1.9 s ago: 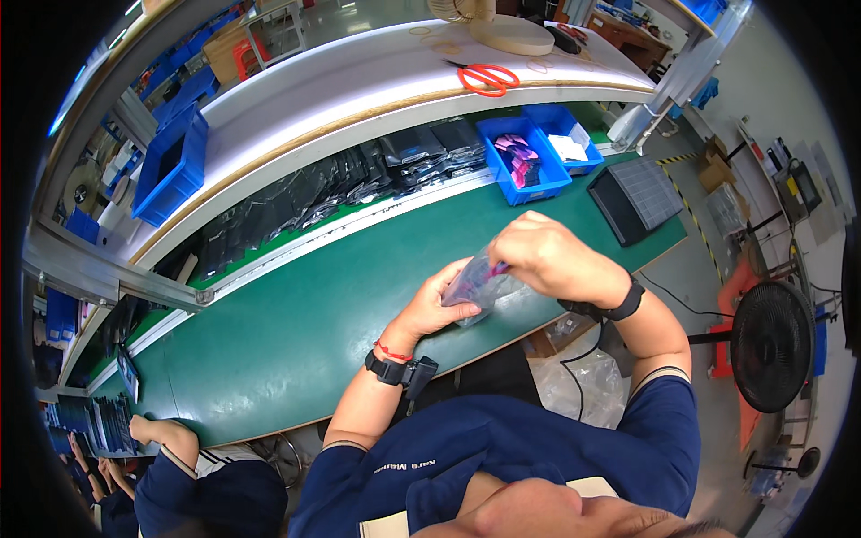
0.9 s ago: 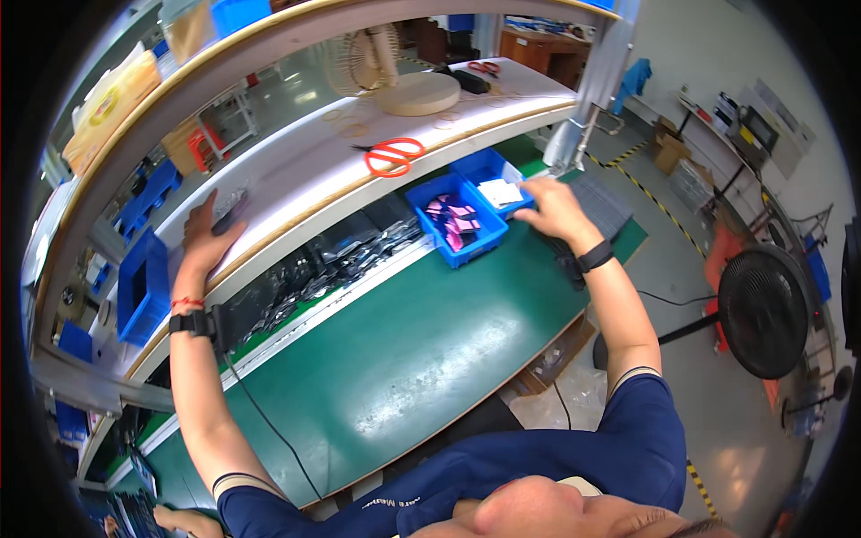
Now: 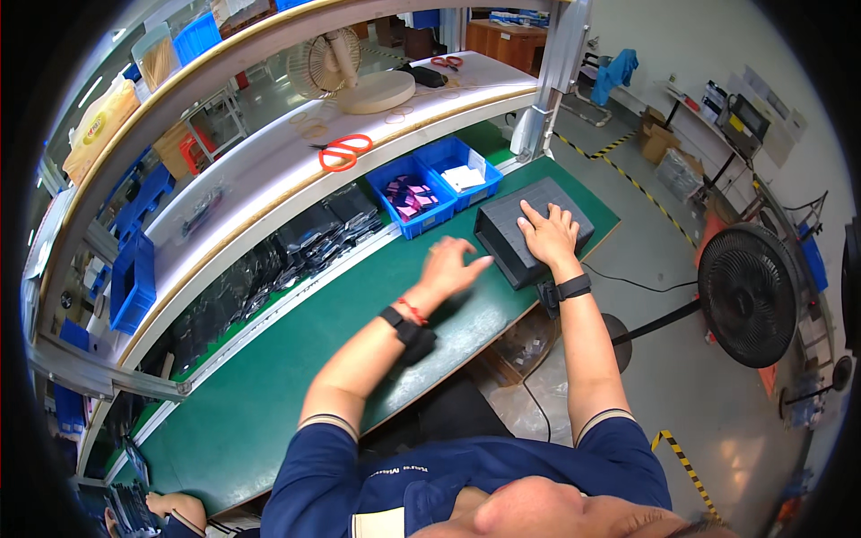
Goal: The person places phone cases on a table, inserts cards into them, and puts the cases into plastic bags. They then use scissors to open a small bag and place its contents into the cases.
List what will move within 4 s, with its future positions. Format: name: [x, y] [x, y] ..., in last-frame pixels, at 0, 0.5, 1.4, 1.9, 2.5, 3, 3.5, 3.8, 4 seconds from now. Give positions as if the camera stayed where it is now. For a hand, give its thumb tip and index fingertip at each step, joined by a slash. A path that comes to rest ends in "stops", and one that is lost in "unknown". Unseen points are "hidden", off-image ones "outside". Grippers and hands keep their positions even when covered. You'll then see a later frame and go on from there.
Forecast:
black plastic tray: hidden [472, 257] [282, 397] [284, 410] [290, 409] [277, 414] [270, 429] [254, 426] [254, 428]
black plastic tray: hidden hidden hidden hidden hidden hidden [312, 362] [307, 353] [299, 378]
black plastic tray: hidden hidden [338, 356] [300, 382] stops
left hand: [483, 258]/[470, 250] [491, 267]/[484, 276] [308, 396]/[293, 397] [286, 410]/[290, 416] [289, 397]/[295, 414] [281, 402]/[281, 424] [278, 411]/[275, 428] [277, 408]/[255, 407] [278, 415]/[251, 398]
right hand: [521, 223]/[526, 204] [518, 223]/[518, 209] [365, 325]/[373, 331] [289, 396]/[300, 397] [295, 388]/[301, 395] [299, 376]/[311, 369] [325, 323]/[334, 331] [308, 323]/[319, 327] [308, 341]/[318, 343]

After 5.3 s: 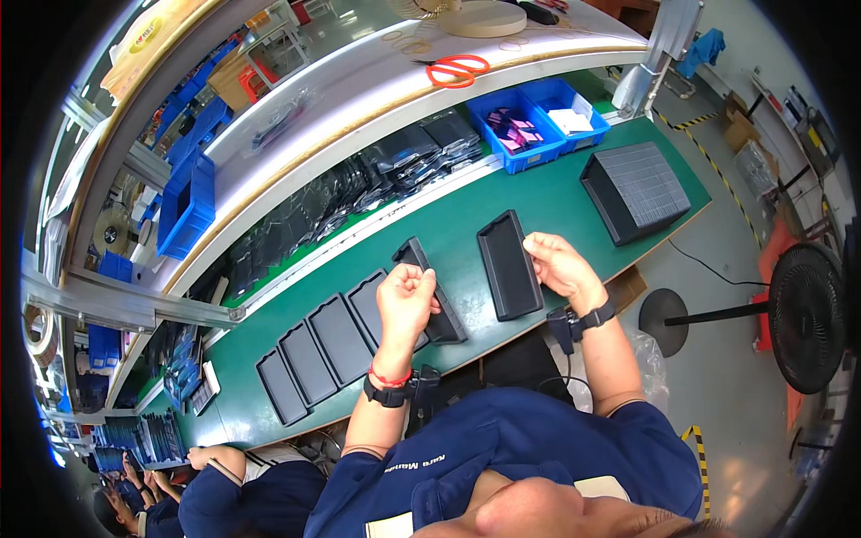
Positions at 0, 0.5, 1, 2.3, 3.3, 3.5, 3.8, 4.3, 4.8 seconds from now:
bunch of pink packets: hidden hidden [515, 137] [369, 305] [288, 401] [286, 401] [316, 377] [342, 352] [384, 327]
left hand: [433, 272]/[430, 278] [462, 303]/[447, 281] [412, 316]/[408, 308] [371, 306]/[383, 286] [294, 404]/[288, 395] [290, 404]/[291, 392] [321, 379]/[314, 368] [345, 355]/[341, 343] [385, 329]/[385, 319]
right hand: [521, 245]/[523, 253] [518, 139]/[517, 125] [522, 124]/[523, 120] [406, 323]/[378, 299] [299, 386]/[299, 377] [311, 349]/[309, 332] [320, 362]/[312, 346] [352, 340]/[348, 320] [395, 312]/[401, 301]

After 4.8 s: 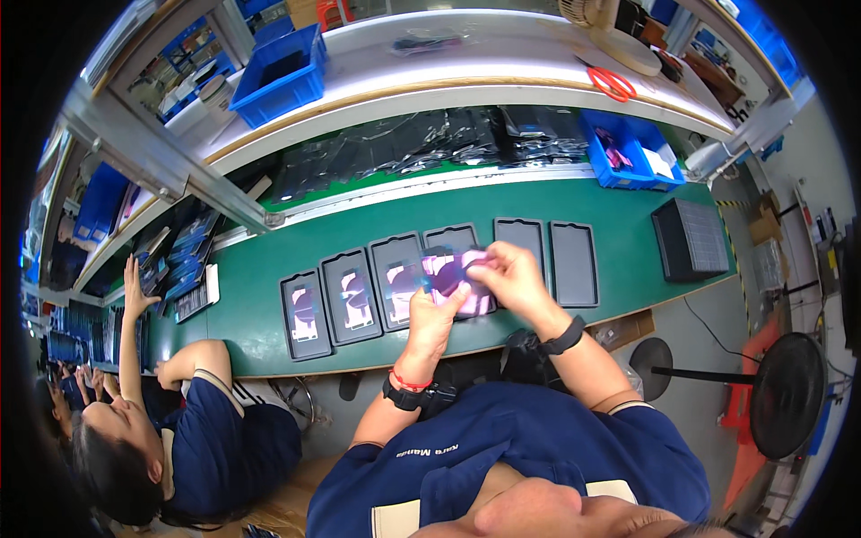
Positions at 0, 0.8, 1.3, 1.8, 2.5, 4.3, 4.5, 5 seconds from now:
bunch of pink packets: [456, 281] [512, 258] [623, 145] hidden hidden hidden hidden hidden
white paper card: hidden hidden hidden [648, 163] [505, 241] [327, 328] [340, 323] [365, 309]
left hand: [458, 284]/[459, 274] [519, 267]/[526, 268] [538, 279]/[539, 268] [507, 280]/[509, 276] [496, 252]/[503, 243] [329, 330]/[325, 321] [338, 328]/[332, 314] [364, 315]/[360, 304]
right hand: [475, 270]/[482, 261] [578, 253]/[593, 239] [621, 141]/[629, 142] [647, 165]/[659, 161] [519, 244]/[510, 232] [367, 293]/[365, 279] [362, 292]/[354, 279] [417, 272]/[416, 261]

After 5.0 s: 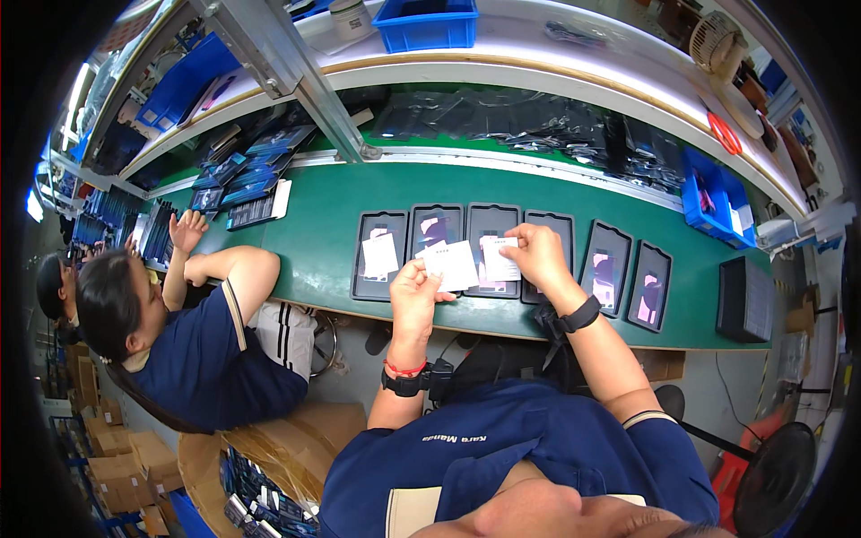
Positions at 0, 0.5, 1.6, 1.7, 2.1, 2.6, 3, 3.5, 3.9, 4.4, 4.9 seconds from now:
black plastic tray: [650, 285] [650, 285] [650, 285] [650, 285] [650, 285] [650, 285] [650, 285] [650, 285] [650, 285] [630, 279] [630, 274]
white paper card: hidden [553, 261] [527, 267] stops
white paper card: [449, 266] [490, 266] [579, 272] stops
white paper card: hidden hidden hidden hidden hidden hidden [731, 219] [734, 221] [745, 222] [626, 288] [632, 285]
left hand: [443, 272]/[441, 260] [487, 270]/[486, 263] [587, 298]/[593, 275] [589, 300]/[596, 276] [591, 302]/[595, 281] [589, 305]/[593, 280] [588, 307]/[593, 282] [587, 306]/[593, 283] [588, 306]/[591, 279] [599, 304]/[599, 264] [428, 143]/[444, 115]
right hand: [506, 247]/[507, 236] [558, 255]/[561, 247] [723, 221]/[730, 218] [718, 222]/[732, 219] [727, 224]/[738, 223] [723, 223]/[735, 220] [721, 221]/[731, 222] [727, 222]/[736, 223] [742, 218]/[748, 229] [630, 283]/[650, 277] [552, 157]/[540, 139]

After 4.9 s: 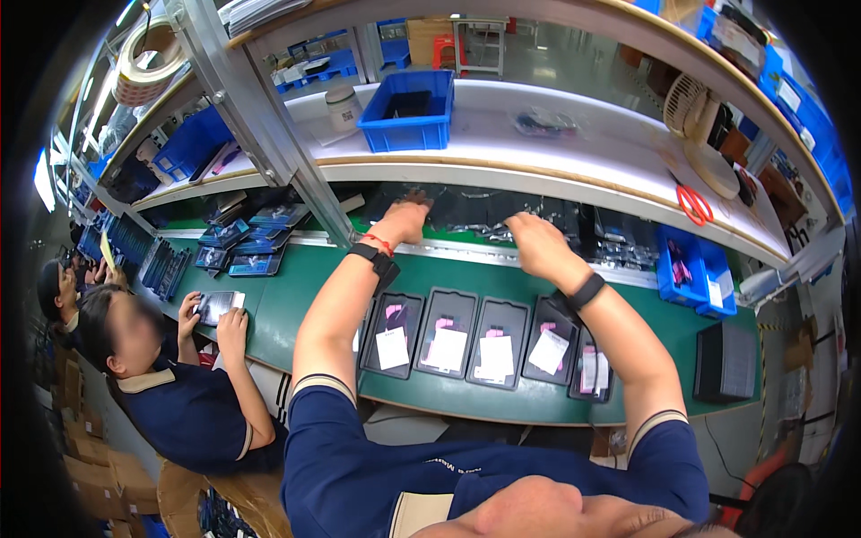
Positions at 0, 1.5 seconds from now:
dark item in clear sleeve: [518, 226] [406, 321]
left hand: [412, 231]/[429, 203] [450, 210]/[459, 188]
right hand: [524, 247]/[513, 230] [394, 381]/[405, 355]

